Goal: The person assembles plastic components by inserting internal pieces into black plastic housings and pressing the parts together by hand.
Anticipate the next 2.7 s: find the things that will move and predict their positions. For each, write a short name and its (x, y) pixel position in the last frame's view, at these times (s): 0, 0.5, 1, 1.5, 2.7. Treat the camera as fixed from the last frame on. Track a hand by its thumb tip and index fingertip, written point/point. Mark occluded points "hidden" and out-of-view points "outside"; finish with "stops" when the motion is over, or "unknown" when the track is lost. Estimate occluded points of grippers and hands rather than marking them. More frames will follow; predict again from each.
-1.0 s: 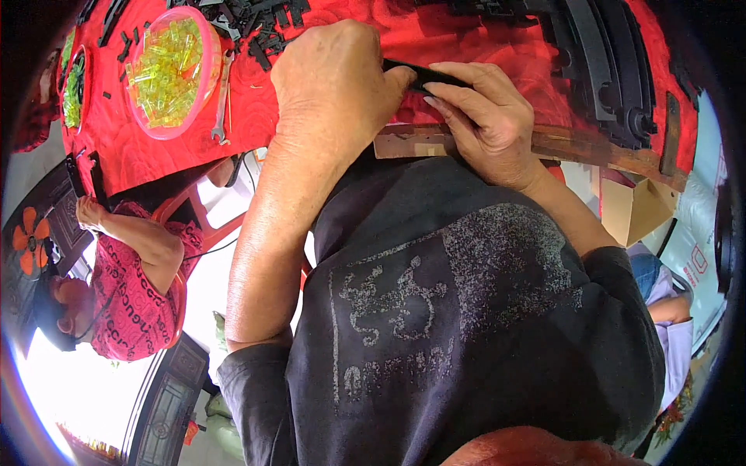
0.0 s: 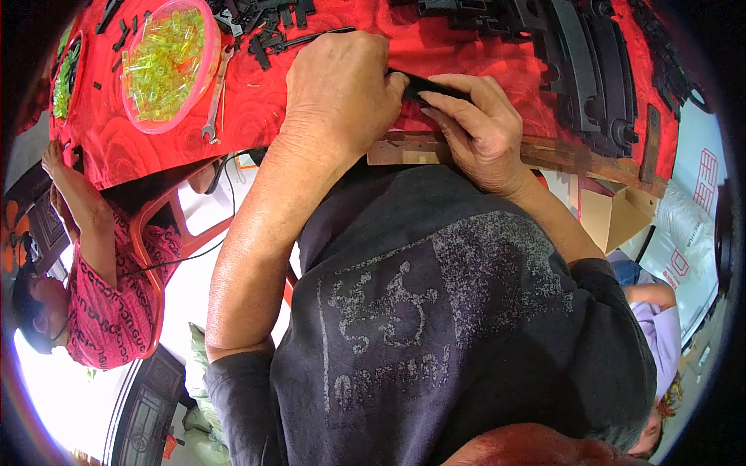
right hand: (429, 111)/(428, 94) (430, 113)/(430, 97) (429, 95)/(427, 81) (423, 97)/(423, 84) (422, 100)/(427, 86)

